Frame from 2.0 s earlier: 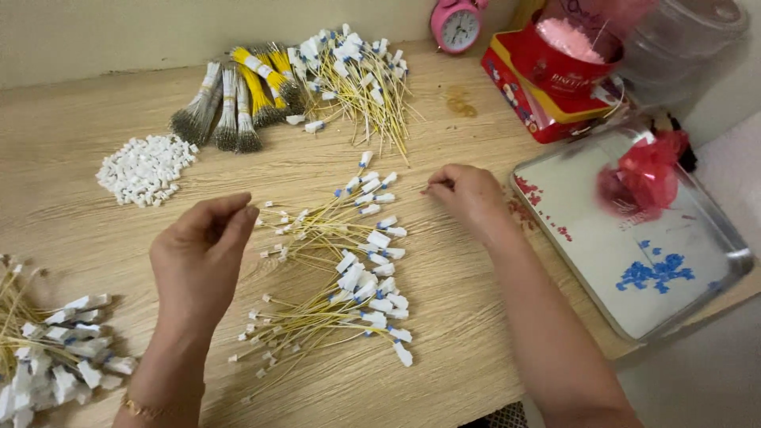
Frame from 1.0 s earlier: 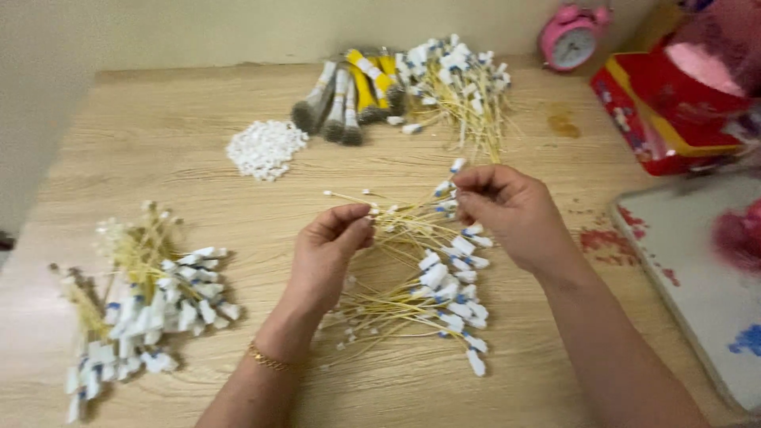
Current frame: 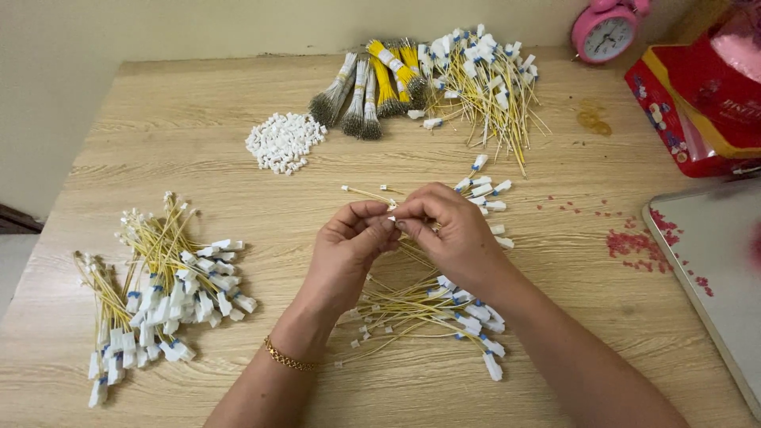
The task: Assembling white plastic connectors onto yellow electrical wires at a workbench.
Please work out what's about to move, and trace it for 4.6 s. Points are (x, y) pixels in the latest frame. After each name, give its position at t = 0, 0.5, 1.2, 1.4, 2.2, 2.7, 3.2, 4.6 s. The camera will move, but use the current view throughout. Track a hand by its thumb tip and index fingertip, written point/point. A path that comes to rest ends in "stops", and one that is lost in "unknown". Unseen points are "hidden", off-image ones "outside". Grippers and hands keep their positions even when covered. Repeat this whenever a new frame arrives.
yellow wire with white connectors: (410, 248) (407, 255) (408, 257) (408, 258) (411, 258) (411, 262) (406, 302) (371, 355)
left hand: (389, 225)/(382, 209) (389, 227)/(382, 203) (386, 224)/(382, 199) (386, 226)/(382, 199) (390, 230)/(385, 199) (401, 242)/(396, 209) (342, 280)/(352, 271) (388, 234)/(382, 232)
right hand: (402, 221)/(398, 220) (402, 226)/(398, 225) (403, 231)/(400, 227) (404, 234)/(401, 228) (412, 239)/(406, 231) (413, 246)/(405, 239) (562, 190)/(561, 187) (544, 194)/(535, 186)

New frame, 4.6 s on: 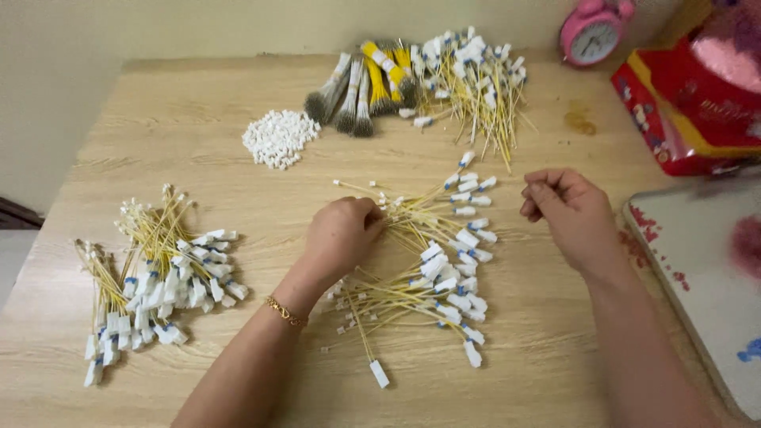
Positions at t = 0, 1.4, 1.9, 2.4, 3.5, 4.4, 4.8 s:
yellow wire with white connectors: (414, 232) (399, 234) (400, 236) (401, 237) (406, 243) hidden hidden
left hand: (384, 227)/(377, 225) (374, 204)/(373, 190) (373, 202)/(370, 188) (376, 207)/(370, 191) (385, 215)/(379, 192) (337, 231)/(338, 221) (379, 192)/(379, 184)
right hand: (534, 190)/(526, 182) (390, 200)/(383, 194) (390, 204)/(382, 199) (391, 213)/(385, 199) (397, 221)/(394, 214) (538, 193)/(541, 196) (546, 187)/(551, 184)

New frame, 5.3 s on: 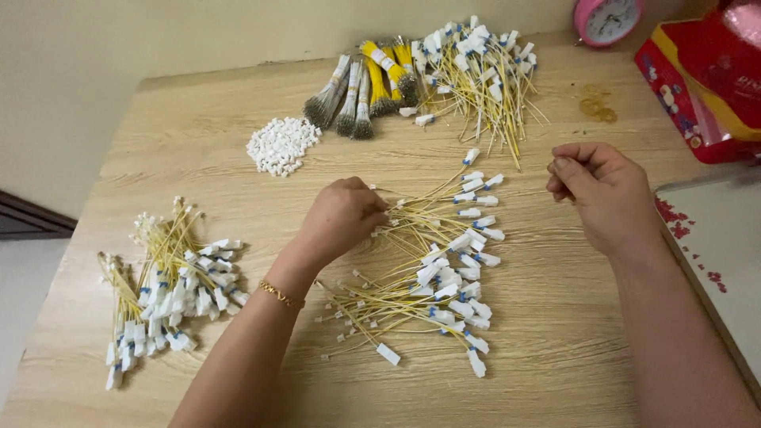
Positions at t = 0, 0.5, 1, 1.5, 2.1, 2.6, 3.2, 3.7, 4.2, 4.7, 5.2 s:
yellow wire with white connectors: (426, 204) (418, 189) (405, 223) (400, 230) (403, 234) (384, 201) (396, 206) (401, 221) (407, 226) (405, 231) (396, 235)
left hand: (385, 218)/(379, 212) (382, 194)/(373, 187) (376, 211)/(367, 184) (368, 216)/(359, 182) (373, 224)/(362, 181) (346, 194)/(347, 182) (355, 195)/(358, 185) (362, 203)/(367, 191) (373, 206)/(378, 193) (373, 206)/(372, 185) (374, 206)/(366, 180)
right hand: (559, 165)/(556, 156) (432, 199)/(429, 184) (380, 205)/(374, 209) (373, 213)/(367, 214) (388, 226)/(379, 218) (396, 237)/(390, 231) (395, 274)/(402, 272) (386, 217)/(391, 214) (392, 207)/(391, 197) (395, 207)/(391, 191) (387, 207)/(380, 203)

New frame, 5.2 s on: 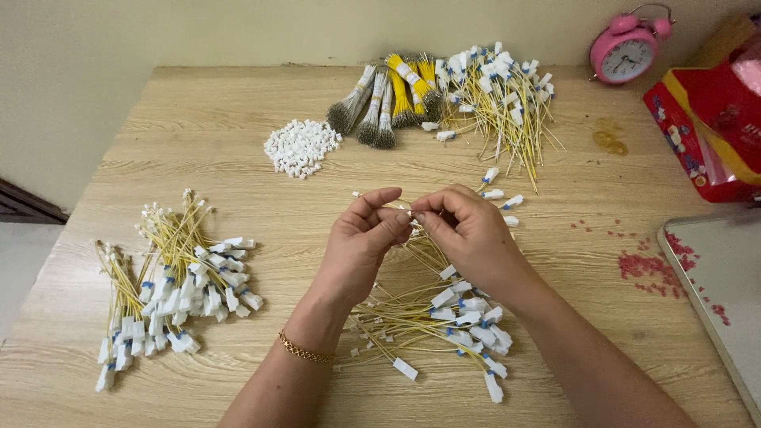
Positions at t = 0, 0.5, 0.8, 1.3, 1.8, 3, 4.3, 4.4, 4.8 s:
yellow wire with white connectors: (426, 246) (426, 246) (426, 248) (425, 252) (431, 250) (436, 268) hidden hidden hidden
left hand: (405, 217)/(396, 191) (403, 218)/(396, 193) (403, 220)/(397, 195) (402, 223)/(395, 194) (404, 226)/(398, 190) (404, 247)/(398, 210) (404, 230)/(402, 222) (405, 221)/(404, 212) (400, 235)/(402, 225)
right hand: (421, 219)/(414, 214) (417, 216)/(413, 213) (414, 221)/(411, 212) (412, 221)/(408, 220) (419, 234)/(415, 224) (422, 255)/(414, 246) (591, 237)/(589, 230) (580, 231)/(580, 225) (569, 222)/(574, 222)

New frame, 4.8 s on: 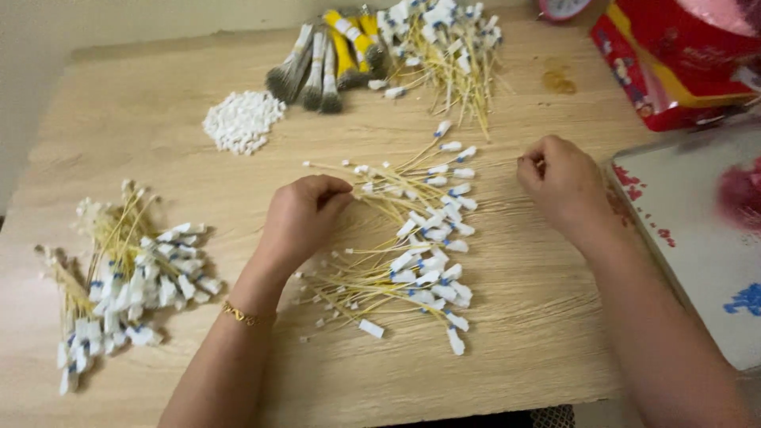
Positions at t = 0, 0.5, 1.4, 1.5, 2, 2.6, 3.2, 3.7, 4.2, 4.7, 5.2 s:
large bunch of yellow wires with white connectors: (390, 283) (385, 293) (414, 279) (414, 279) (414, 279) (402, 276) (434, 214) (397, 231) (418, 200) (384, 249) (388, 229)
small bunch of yellow wires with white connectors: (407, 184) (415, 187) (381, 161) stops
yellow wire with white connectors: (338, 307) (338, 307) (338, 307) (338, 307) (371, 290) hidden hidden hidden hidden hidden hidden
left hand: (348, 202)/(350, 191) (398, 211)/(415, 172) (339, 228)/(340, 208) (347, 273)/(348, 267) (383, 294)/(378, 285) (278, 308)/(278, 289) (361, 277)/(351, 229) (344, 234)/(346, 218) (367, 240)/(340, 174) (327, 147)/(369, 97) (373, 151)/(413, 89)
right hand: (520, 169)/(525, 169) (377, 269)/(384, 264) (518, 216)/(526, 208) (535, 229)/(543, 222) (535, 232)/(532, 219) (401, 278)/(403, 267) (430, 205)/(418, 217) (386, 231)/(397, 227) (397, 206)/(392, 178) (377, 232)/(374, 227) (379, 202)/(371, 201)

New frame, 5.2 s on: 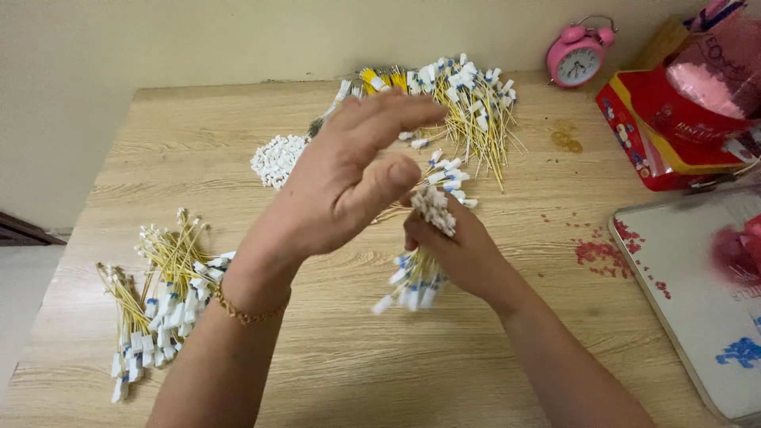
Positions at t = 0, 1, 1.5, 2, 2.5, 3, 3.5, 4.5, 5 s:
large bunch of yellow wires with white connectors: (424, 247) (419, 207) (459, 198) (458, 204) (462, 211) (462, 210) (454, 226) (227, 127) (159, 98)
left hand: (436, 182)/(456, 137) (315, 203)/(361, 194) (380, 235)/(382, 222) (390, 238)/(385, 217) (387, 238)/(386, 221) (399, 263)/(399, 252) (401, 253)/(411, 248) (419, 234)/(403, 143) (306, 292)/(301, 270)
right hand: (410, 226)/(403, 225) (456, 147)/(443, 141) (509, 139)/(495, 120) (498, 153)/(487, 135) (480, 165)/(477, 132) (461, 180)/(469, 135) (444, 204)/(456, 148) (322, 242)/(338, 147) (146, 81)/(145, 54)

